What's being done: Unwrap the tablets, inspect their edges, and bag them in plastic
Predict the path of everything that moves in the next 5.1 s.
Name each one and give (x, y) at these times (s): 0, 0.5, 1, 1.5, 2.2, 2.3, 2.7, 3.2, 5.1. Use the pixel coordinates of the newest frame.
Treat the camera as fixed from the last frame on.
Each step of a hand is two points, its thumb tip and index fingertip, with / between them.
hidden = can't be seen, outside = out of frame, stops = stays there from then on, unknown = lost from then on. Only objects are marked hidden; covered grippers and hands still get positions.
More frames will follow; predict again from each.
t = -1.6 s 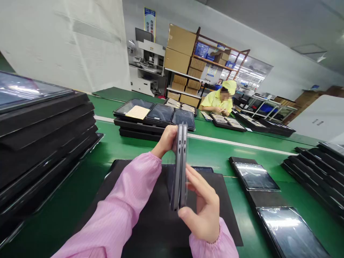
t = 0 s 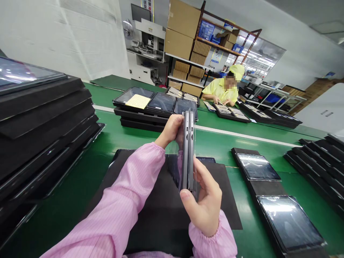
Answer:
pair of gray tablets: (187, 153) (187, 171) (190, 182) (191, 186) (193, 186) (195, 188) (196, 190) (196, 190) (176, 156)
left hand: (179, 116)/(180, 129) (183, 128)/(183, 138) (190, 140)/(186, 145) (192, 145)/(186, 146) (193, 142)/(186, 146) (196, 144)/(188, 148) (200, 149)/(190, 151) (200, 148)/(190, 150) (175, 106)/(178, 119)
right hand: (178, 187)/(190, 154) (188, 191)/(189, 173) (189, 190)/(195, 176) (186, 195)/(197, 172) (197, 191)/(208, 162) (200, 193)/(216, 161) (201, 193)/(206, 176) (201, 192)/(209, 190) (170, 199)/(174, 155)

